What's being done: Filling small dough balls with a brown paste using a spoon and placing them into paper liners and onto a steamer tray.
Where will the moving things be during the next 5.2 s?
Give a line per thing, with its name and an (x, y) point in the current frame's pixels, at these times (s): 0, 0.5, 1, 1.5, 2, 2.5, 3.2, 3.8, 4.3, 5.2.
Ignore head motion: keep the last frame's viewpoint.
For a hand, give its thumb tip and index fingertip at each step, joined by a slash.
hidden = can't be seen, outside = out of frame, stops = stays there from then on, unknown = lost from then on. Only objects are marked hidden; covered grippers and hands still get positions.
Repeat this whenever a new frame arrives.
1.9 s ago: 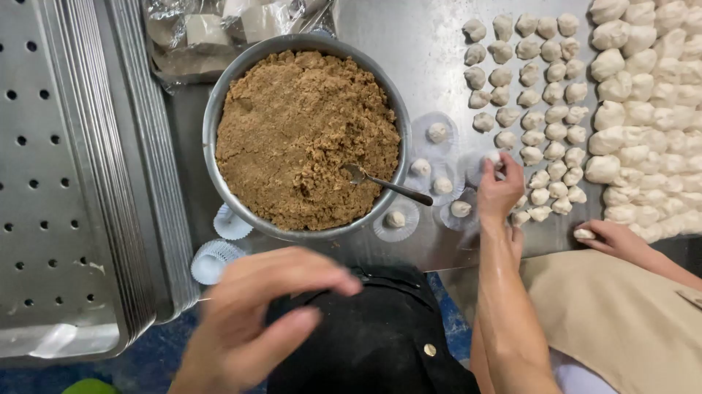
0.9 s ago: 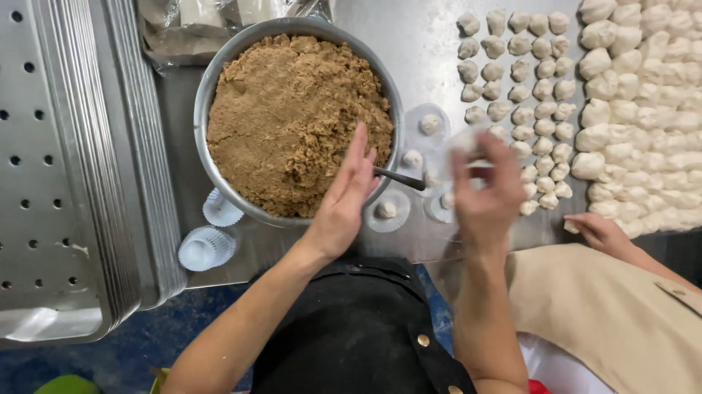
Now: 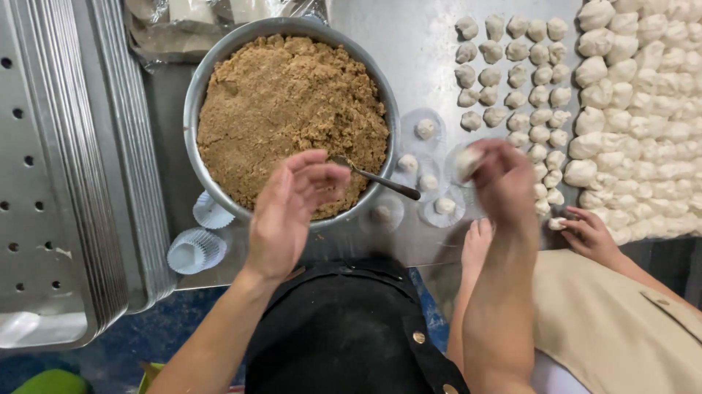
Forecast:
small white dough piece: (469, 161) (251, 312) (247, 278) (256, 284) (280, 215) (287, 224) (294, 232) (303, 229) (299, 206) (293, 183)
metal spoon: (375, 178) (375, 178) (375, 178) (375, 178) (375, 178) (375, 178) (350, 172) (364, 162) (383, 168) (347, 192)
left hand: (290, 171)/(328, 158) (220, 224)/(283, 147) (177, 208)/(268, 132) (185, 189)/(257, 138) (271, 207)/(281, 197) (287, 220)/(293, 196) (299, 228)/(301, 209) (306, 226)/(304, 219) (301, 202)/(294, 182) (322, 186)/(303, 165)
right hand: (476, 155)/(470, 155) (248, 236)/(257, 151) (203, 239)/(247, 160) (285, 276)/(295, 266) (318, 220)/(317, 193) (317, 239)/(317, 199) (358, 181)/(356, 170) (373, 159)/(360, 155) (411, 167)/(392, 162) (367, 187)/(353, 183)

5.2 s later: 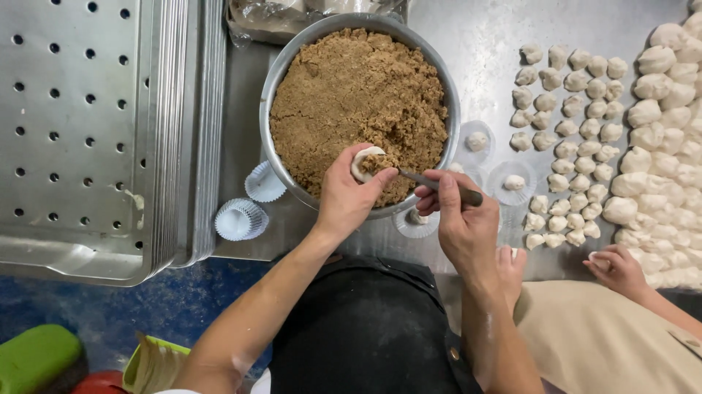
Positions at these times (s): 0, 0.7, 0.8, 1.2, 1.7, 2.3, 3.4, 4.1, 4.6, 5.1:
small white dough piece: (369, 164) (368, 164) (365, 163) (351, 162) (370, 155) (368, 157) (362, 157) (364, 158) (369, 161) (381, 177)
metal spoon: (423, 181) (441, 181) (451, 176) (436, 155) (442, 173) (452, 174) (450, 174) (453, 167) (439, 158) (439, 158)
left hand: (394, 173)/(376, 150) (379, 165)/(375, 150) (374, 163)/(369, 147) (353, 154)/(355, 144) (366, 149)/(377, 141) (382, 161)/(375, 144) (370, 159)/(370, 144) (376, 161)/(371, 143) (369, 159)/(371, 143) (385, 176)/(389, 159)
right hand: (447, 178)/(428, 173) (466, 182)/(448, 176) (474, 177)/(458, 170) (450, 152)/(435, 150) (477, 170)/(451, 168) (483, 175)/(460, 170) (486, 175)/(462, 169) (478, 168)/(463, 163) (425, 180)/(418, 188) (399, 185)/(400, 176)

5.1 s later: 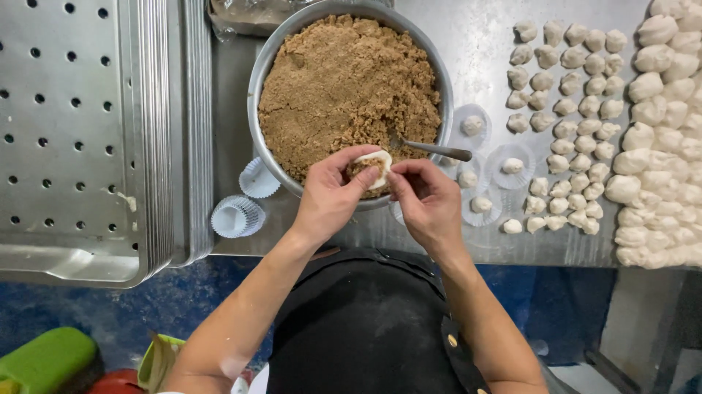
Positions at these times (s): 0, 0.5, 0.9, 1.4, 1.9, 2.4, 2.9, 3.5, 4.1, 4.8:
small white dough piece: (372, 170) (380, 180) (379, 183) (375, 183) (376, 180) (383, 179) (378, 175) (389, 178) (406, 170) (388, 182)
left hand: (376, 169)/(379, 151) (383, 179)/(394, 161) (377, 186)/(388, 171) (383, 178)/(381, 144) (368, 183)/(369, 124) (378, 176)/(392, 163) (374, 182)/(378, 148) (383, 176)/(388, 161) (339, 160)/(377, 130) (373, 180)/(396, 163)
right hand: (390, 177)/(392, 168) (394, 183)/(403, 171) (392, 191)/(392, 160) (391, 189)/(388, 173) (390, 185)/(388, 168) (389, 189)/(398, 178) (387, 191)/(391, 174) (387, 185)/(390, 165) (427, 174)/(418, 160) (400, 194)/(404, 176)

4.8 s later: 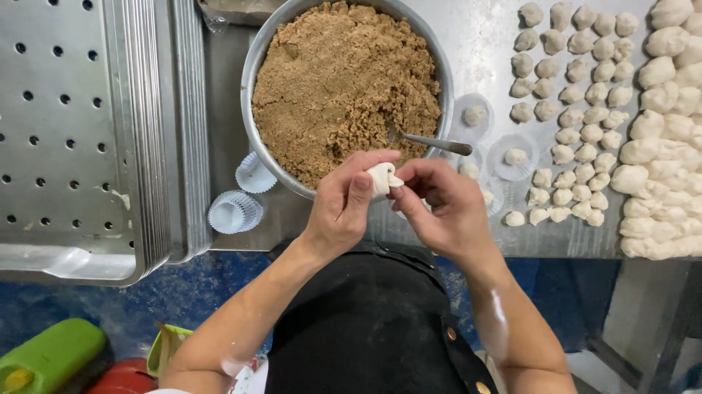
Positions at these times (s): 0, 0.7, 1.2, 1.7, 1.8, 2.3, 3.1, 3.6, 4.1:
small white dough piece: (383, 178) (376, 174) (377, 173) (377, 179) (376, 176) (443, 161) (407, 193) (350, 232) (380, 243)
thin stack of white paper liners: (256, 174) (256, 174) (256, 174) (256, 174) (256, 174) (256, 174) (256, 174) (243, 173) (226, 198)
left hand: (366, 177)/(391, 158) (361, 161)/(387, 138) (368, 161)/(387, 159) (376, 166)/(384, 171) (375, 164)/(384, 167) (318, 137)/(356, 112) (274, 166)/(268, 145) (263, 195)/(257, 181) (222, 219)/(232, 188)
right hand: (397, 190)/(400, 171) (391, 189)/(394, 174) (391, 182)/(394, 169) (390, 189)/(391, 177) (390, 189)/(391, 180) (422, 174)/(439, 140) (403, 200)/(412, 169) (358, 230)/(363, 203) (386, 238)/(393, 215)

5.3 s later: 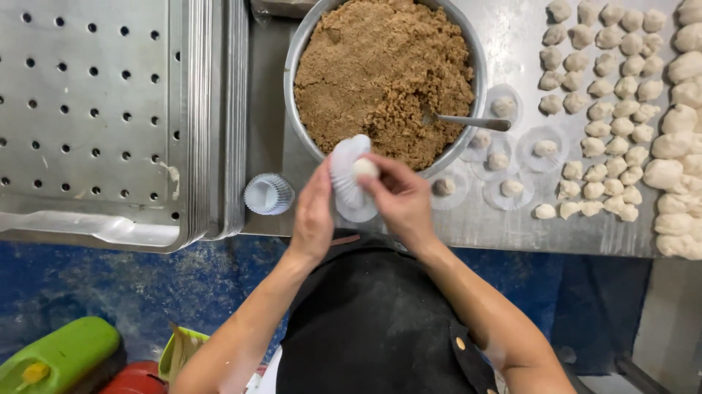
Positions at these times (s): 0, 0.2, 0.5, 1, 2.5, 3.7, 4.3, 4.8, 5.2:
small white dough piece: (365, 171) (355, 188) (416, 194) (492, 201) (486, 207) stops
thin stack of white paper liners: (349, 164) (371, 151) (359, 162) (341, 150) hidden hidden (324, 180) stops
translucent paper liner: (351, 171) (357, 183) (413, 192) (484, 201) (485, 208) stops
small white dough piece: (544, 211) (544, 211) (544, 211) (544, 211) (352, 231) (352, 221) (393, 177) (394, 169) (396, 182)
left hand: (320, 172)/(340, 150) (336, 168)/(363, 150) (297, 176)/(325, 172) (346, 179)/(337, 169) (350, 151)/(397, 131) (331, 118)/(401, 90) (403, 162)/(417, 164) (398, 155)/(412, 153) (387, 165)/(406, 164)
right hand: (367, 177)/(370, 154) (352, 196)/(352, 178) (423, 207)/(425, 184) (479, 205)/(497, 192) (378, 231)/(373, 216) (403, 203)/(431, 112) (446, 158)/(443, 128) (421, 196)/(436, 143) (475, 127)/(485, 100)

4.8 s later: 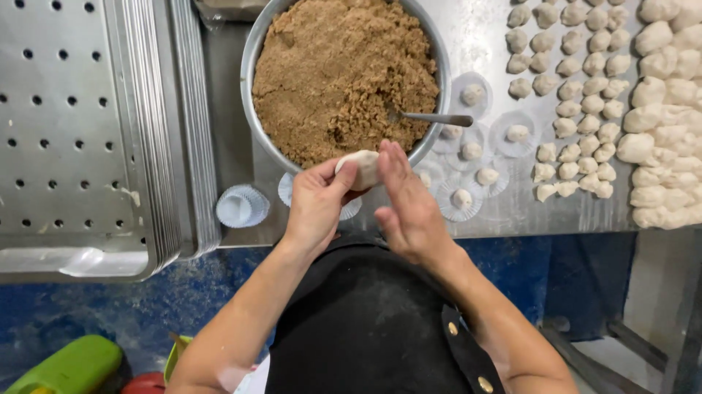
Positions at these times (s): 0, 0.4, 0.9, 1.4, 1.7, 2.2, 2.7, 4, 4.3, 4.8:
metal spoon: (430, 117) (430, 117) (423, 124) (421, 119) (421, 119) (421, 119) (421, 125) (420, 146) (412, 153) (417, 120)
small white dough piece: (360, 170) (364, 181) (346, 173) (360, 164) (362, 162) (349, 167) (353, 169) (358, 135) (353, 138) (340, 138)
left hand: (352, 162)/(368, 157) (343, 173)/(363, 169) (341, 168)/(350, 162) (365, 158)/(368, 156) (358, 154)/(366, 144) (343, 151)/(359, 151) (357, 166)/(359, 153) (378, 139)/(367, 122) (365, 134)/(360, 123) (350, 135)/(343, 121)
right hand: (375, 206)/(383, 152) (430, 127)/(437, 98) (425, 121)/(419, 115) (385, 168)/(386, 143) (396, 149)/(389, 134) (363, 197)/(358, 156) (437, 119)/(429, 118) (449, 143)/(430, 141) (433, 154)/(419, 147) (432, 119)/(422, 115)

